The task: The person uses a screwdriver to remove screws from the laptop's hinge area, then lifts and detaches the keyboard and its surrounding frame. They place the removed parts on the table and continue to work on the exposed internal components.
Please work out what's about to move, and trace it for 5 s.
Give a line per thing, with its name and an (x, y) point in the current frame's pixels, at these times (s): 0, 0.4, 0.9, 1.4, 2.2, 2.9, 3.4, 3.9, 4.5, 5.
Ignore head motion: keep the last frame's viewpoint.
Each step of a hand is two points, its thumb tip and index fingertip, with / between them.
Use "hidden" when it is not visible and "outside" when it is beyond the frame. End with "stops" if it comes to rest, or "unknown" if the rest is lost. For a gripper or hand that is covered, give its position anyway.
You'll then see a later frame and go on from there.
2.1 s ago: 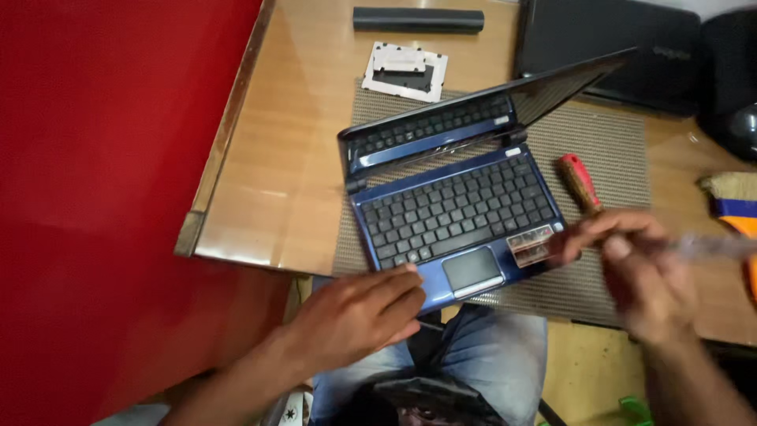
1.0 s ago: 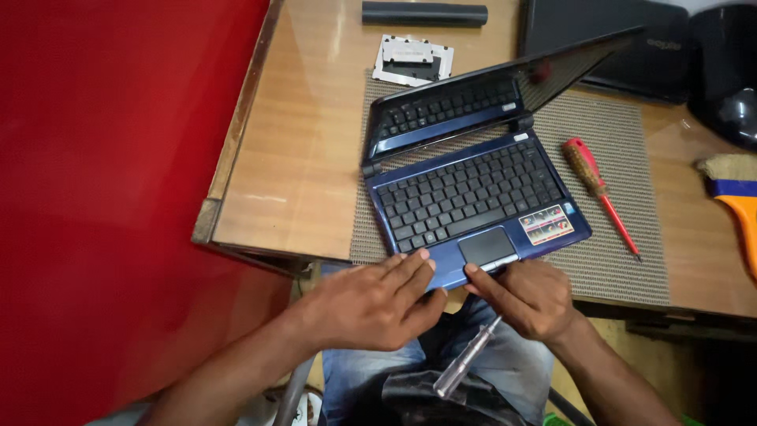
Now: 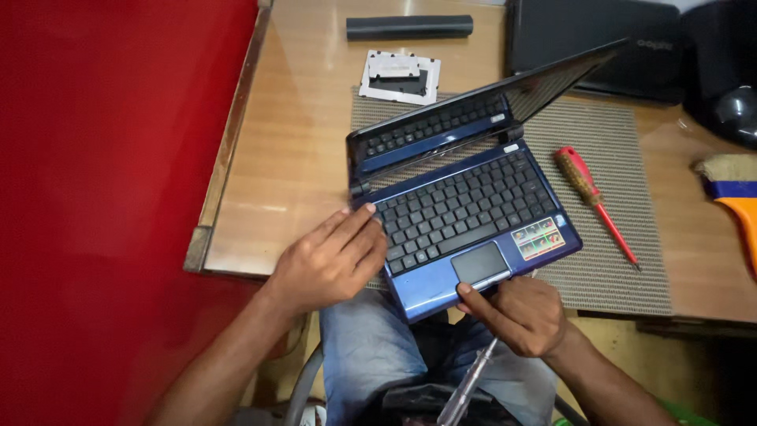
blue netbook laptop: (453, 183) (454, 181) (453, 181) (454, 176) (455, 179) (454, 174) (452, 172) (446, 164) stops
left hand: (378, 244)/(382, 242) (374, 232)/(383, 232) (366, 212)/(371, 214) (370, 206)/(372, 221) (359, 219)/(366, 223) (355, 149)/(345, 131) (349, 123)/(343, 129) (452, 197)/(430, 171) (453, 169)/(431, 170) (456, 178)/(440, 170)

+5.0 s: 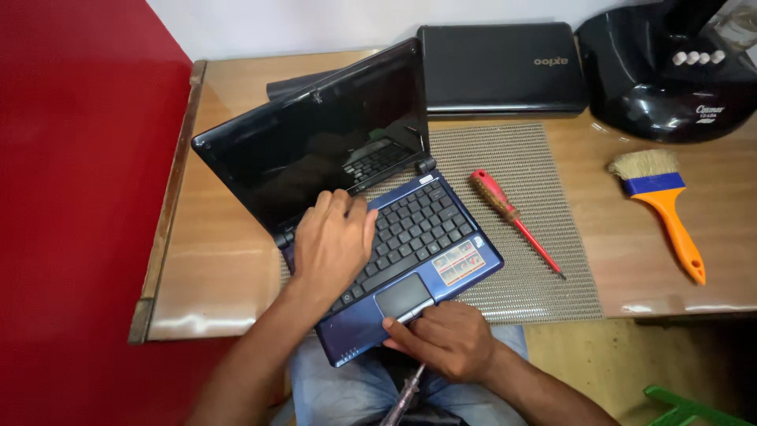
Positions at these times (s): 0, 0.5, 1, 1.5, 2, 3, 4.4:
blue netbook laptop: (355, 199) (358, 197) (347, 199) (340, 209) (344, 205) (372, 200) (416, 207)
clear-handled screwdriver: (413, 382) (414, 382) (554, 144) (520, 99) (548, 128) (519, 158) (551, 127)
red screwdriver: (513, 218) (513, 218) (513, 218) (513, 218) (513, 218) (571, 160) (565, 168)
blue palm rest frame with touchpad: (401, 290) (398, 288) (393, 292) (391, 305) (387, 300) (409, 292) (347, 271)
left hand: (376, 213)/(360, 208) (409, 201)/(388, 192) (404, 199)/(382, 194) (399, 203)/(394, 191) (403, 203)/(399, 183) (257, 143)/(252, 152) (355, 126)/(340, 119)
right hand: (387, 336)/(386, 319) (384, 337)/(387, 320) (548, 181)/(541, 193) (500, 121)/(496, 120) (536, 156)/(501, 114) (518, 160)/(509, 154) (524, 132)/(535, 107)

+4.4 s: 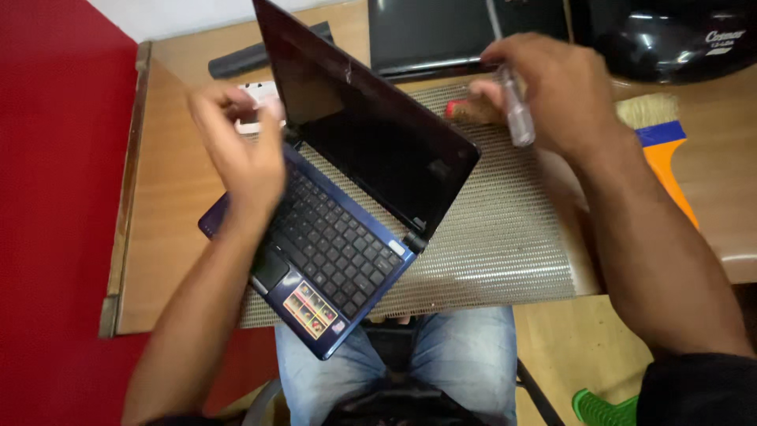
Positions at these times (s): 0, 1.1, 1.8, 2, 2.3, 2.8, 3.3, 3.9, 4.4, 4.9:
clear-handled screwdriver: (506, 80) (475, 352) (463, 328) (462, 325) (459, 324) (451, 324) (437, 301) stops
black laptop keyboard: (322, 233) (302, 211) (306, 210) (305, 209) (304, 208) (303, 208) (301, 208) (301, 210) (304, 212) (307, 215)
blue palm rest frame with touchpad: (277, 265) (261, 256) (269, 259) stops
left hand: (266, 105)/(245, 99) (392, 288)/(395, 206) (393, 287)/(395, 214) (393, 286)/(394, 213) (394, 286)/(394, 214) (393, 284)/(395, 215) (391, 282)/(395, 216) (389, 285)/(407, 228) (397, 285)/(400, 232) (402, 304)/(396, 226)
right hand: (475, 89)/(488, 57) (457, 352)/(446, 333) (470, 347)/(456, 308) (468, 344)/(454, 304) (463, 344)/(451, 306) (457, 342)/(445, 305) (455, 345)/(446, 306) (451, 344)/(442, 306) (452, 344)/(442, 306) (451, 337)/(442, 305)

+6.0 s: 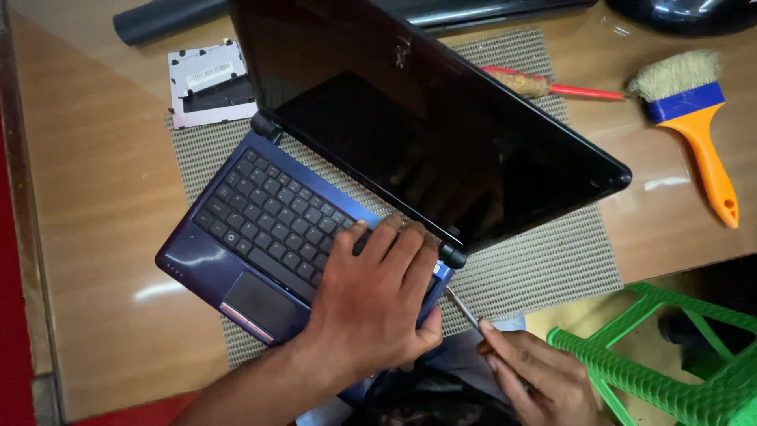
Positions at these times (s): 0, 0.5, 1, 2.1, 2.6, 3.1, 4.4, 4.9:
blue netbook laptop: (357, 193) (358, 191) (358, 192) (367, 194) (365, 202) (371, 202) (367, 189) (365, 187)
clear-handled screwdriver: (475, 323) (480, 327) (487, 330) (497, 335) (489, 318) (497, 320) (538, 211) (551, 224)
black laptop keyboard: (296, 231) (298, 232) (298, 233) (309, 232) (309, 243) (315, 244) (328, 246) (335, 240)
blue palm rest frame with touchpad: (265, 299) (267, 299) (267, 299) (277, 302) (276, 313) (281, 315) (270, 287) (277, 280)
left hand: (436, 305)/(432, 244) (435, 305)/(439, 250) (435, 306)/(438, 249) (444, 306)/(442, 255) (439, 305)/(441, 260) (445, 302)/(441, 259) (245, 171)/(205, 199) (232, 159)/(229, 163)
right hand: (494, 361)/(482, 322) (501, 361)/(483, 324) (507, 359)/(489, 322) (508, 359)/(489, 319) (512, 353)/(494, 313) (514, 352)/(497, 315) (542, 239)/(530, 186) (540, 232)/(534, 189)

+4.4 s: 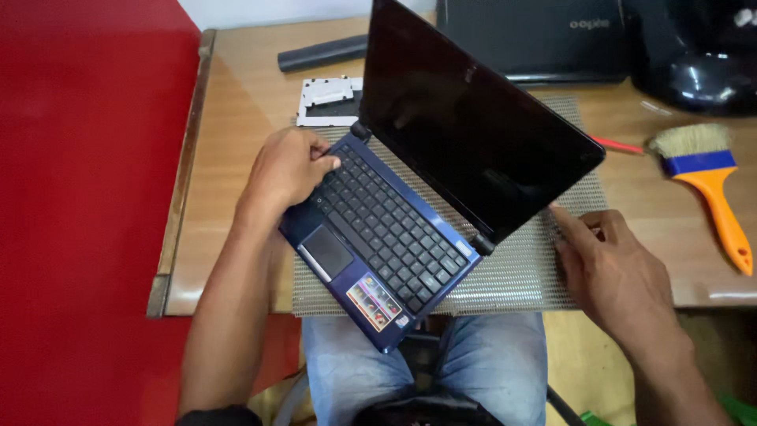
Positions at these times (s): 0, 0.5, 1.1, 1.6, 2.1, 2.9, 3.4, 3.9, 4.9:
clear-handled screwdriver: (561, 225) (572, 239) (576, 258) stops
left hand: (338, 160)/(310, 170) (331, 151)/(327, 154) (331, 149)/(323, 154) (332, 146)/(325, 157) (324, 157)/(326, 160) (333, 152)/(339, 133) (333, 155)/(338, 132) (332, 144)/(340, 125) (337, 139)/(342, 126)
right hand: (562, 250)/(556, 206) (562, 246)/(560, 209) (494, 307)/(494, 288) (409, 302)/(409, 280) (430, 311)/(431, 284) (432, 297)/(430, 283) (435, 298)/(434, 281) (438, 296)/(443, 285) (451, 287)/(454, 269)

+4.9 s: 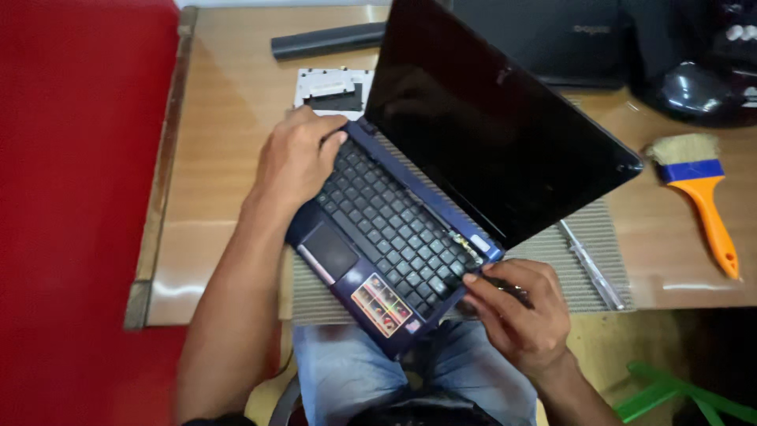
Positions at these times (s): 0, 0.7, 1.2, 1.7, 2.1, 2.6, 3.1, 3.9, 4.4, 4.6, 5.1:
black laptop keyboard: (395, 227) (393, 230) (390, 228) (390, 228) (385, 227) (384, 226) (388, 224) (488, 299) (488, 299) (484, 299) (477, 298)
left hand: (340, 134)/(346, 121) (334, 128)/(342, 114) (329, 124)/(338, 112) (329, 125)/(340, 112) (319, 118)/(326, 105) (317, 120)/(324, 108) (312, 119)/(322, 113) (317, 123)/(327, 121) (306, 114)/(316, 130) stops
right hand: (467, 294)/(471, 275) (454, 307)/(464, 290) (458, 312)/(493, 305) (436, 324)/(443, 304) (422, 327)/(439, 256) (414, 321)/(439, 243) (434, 274)/(443, 239) (568, 326)/(576, 319) (565, 335)/(570, 316) (567, 341)/(568, 327) (554, 344)/(562, 342)

